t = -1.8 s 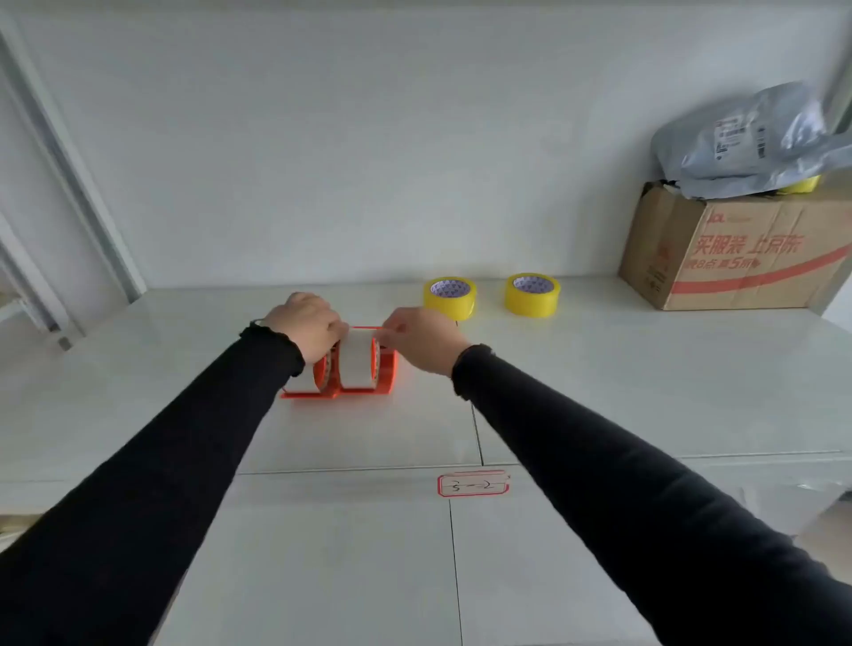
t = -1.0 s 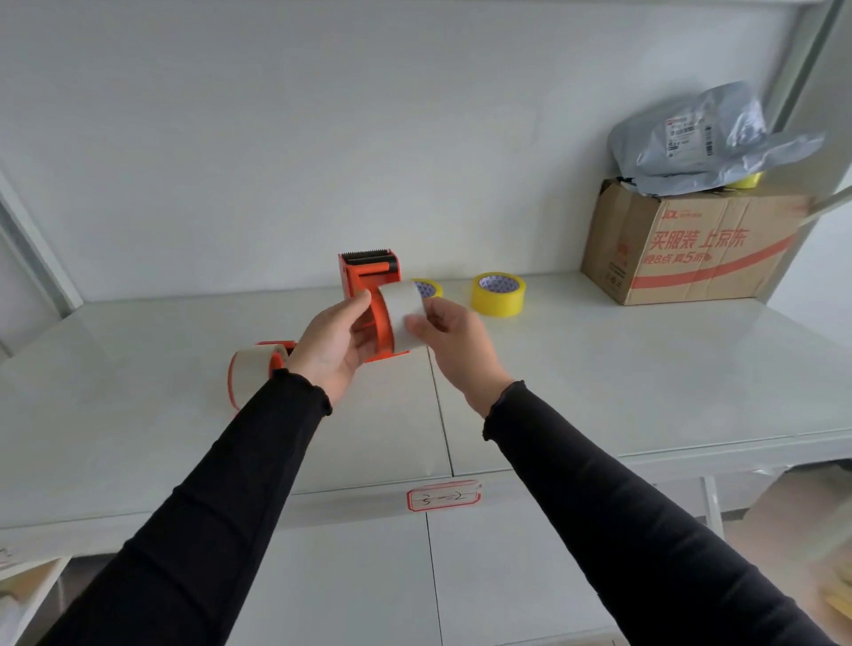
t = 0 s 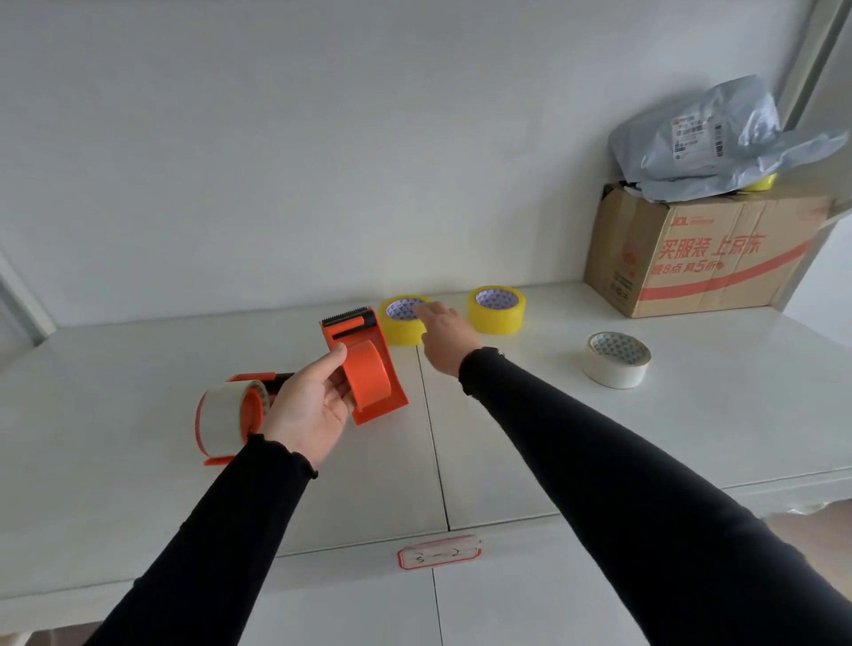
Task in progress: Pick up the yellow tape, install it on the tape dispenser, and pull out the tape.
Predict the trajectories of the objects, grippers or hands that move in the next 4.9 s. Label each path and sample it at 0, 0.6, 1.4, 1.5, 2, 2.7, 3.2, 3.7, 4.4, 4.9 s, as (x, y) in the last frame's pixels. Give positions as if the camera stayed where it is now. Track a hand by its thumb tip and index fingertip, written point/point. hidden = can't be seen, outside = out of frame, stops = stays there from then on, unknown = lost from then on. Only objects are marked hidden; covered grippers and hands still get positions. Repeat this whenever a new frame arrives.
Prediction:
orange tape dispenser: (365, 365) (360, 351) (420, 322) (421, 323) (425, 341) (494, 389) (453, 334) (429, 294) (425, 348) (416, 358)
yellow tape roll: (403, 320) (421, 321) (433, 382) (437, 387) (452, 396) (474, 441) (431, 367) (434, 336) (450, 359) (442, 359)
left hand: (348, 346)/(358, 342) (348, 339)/(361, 335) (441, 381)/(440, 345) (453, 394)/(453, 348) (481, 408)/(467, 364) (512, 454)/(506, 431) (425, 344)/(444, 341) (407, 373)/(419, 369) (387, 428)/(384, 396) (382, 421)/(378, 389)
right hand: (437, 337)/(419, 308) (445, 347)/(443, 347) (429, 360)/(404, 330) (424, 343)/(413, 339) (484, 319)/(485, 331) (517, 268)/(510, 281) (464, 355)/(438, 344) (446, 330)/(436, 294) (381, 342)/(379, 318) (386, 379)/(392, 357)

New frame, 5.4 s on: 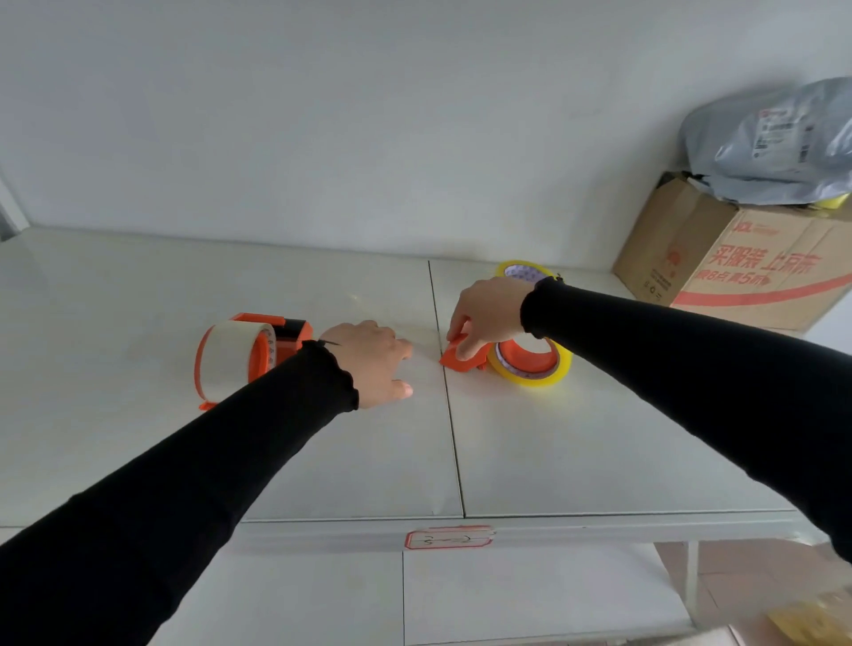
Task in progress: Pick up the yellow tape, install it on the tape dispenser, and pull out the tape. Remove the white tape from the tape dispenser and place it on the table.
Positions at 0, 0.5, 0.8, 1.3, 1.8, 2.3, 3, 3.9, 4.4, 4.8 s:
orange tape dispenser: (490, 350) (552, 375) stops
orange tape dispenser: (273, 349) (273, 349) (273, 349) (300, 359) (392, 297) (416, 295) (401, 286) (409, 253) (435, 258) (477, 315)
white tape roll: (236, 361) (236, 361) (236, 361) (316, 358) (662, 354) (719, 440) stops
yellow tape roll: (531, 357) (592, 389) stops
yellow tape roll: (524, 276) (524, 276) (524, 276) (524, 276) (524, 276) (524, 276) (519, 258) (406, 312) (452, 336) (456, 368)
left hand: (413, 377)/(410, 345) (399, 352)/(403, 329) (215, 305)/(215, 306) (277, 318)/(303, 331) (377, 283)/(397, 291) (402, 280)/(418, 282) (388, 270)/(409, 271) (420, 287)/(419, 273) (470, 346)/(450, 300) (489, 353)/(486, 343)
right hand: (452, 357)/(449, 342) (427, 340)/(430, 309) (285, 346)/(289, 342) (316, 339)/(333, 370) (658, 359)/(635, 342) (650, 323)/(637, 297) (516, 253)/(525, 256) (444, 253)/(456, 227) (480, 243)/(487, 262) (487, 180)/(493, 205)

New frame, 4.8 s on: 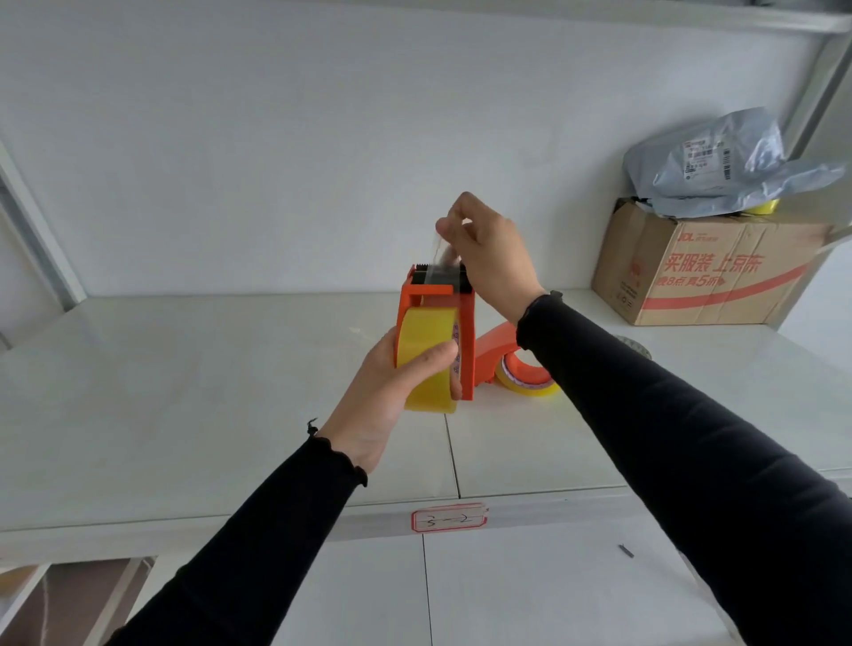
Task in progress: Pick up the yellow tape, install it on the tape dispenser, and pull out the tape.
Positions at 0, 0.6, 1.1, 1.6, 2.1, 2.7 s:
orange tape dispenser: (443, 320) (430, 291) (379, 268) (425, 390) (439, 392) (433, 409)
yellow tape roll: (429, 358) (400, 330) (364, 309) (463, 400) (473, 405) (476, 414)
left hand: (452, 344)/(454, 341) (405, 298)/(421, 340) (321, 281)/(361, 298) (337, 399)/(333, 387) (317, 394)/(315, 398) (329, 366)/(332, 369)
right hand: (445, 222)/(454, 240) (437, 270)/(419, 282) (391, 298)/(369, 299) (441, 372)/(404, 361) (377, 362)/(385, 328) (407, 414)/(434, 402)

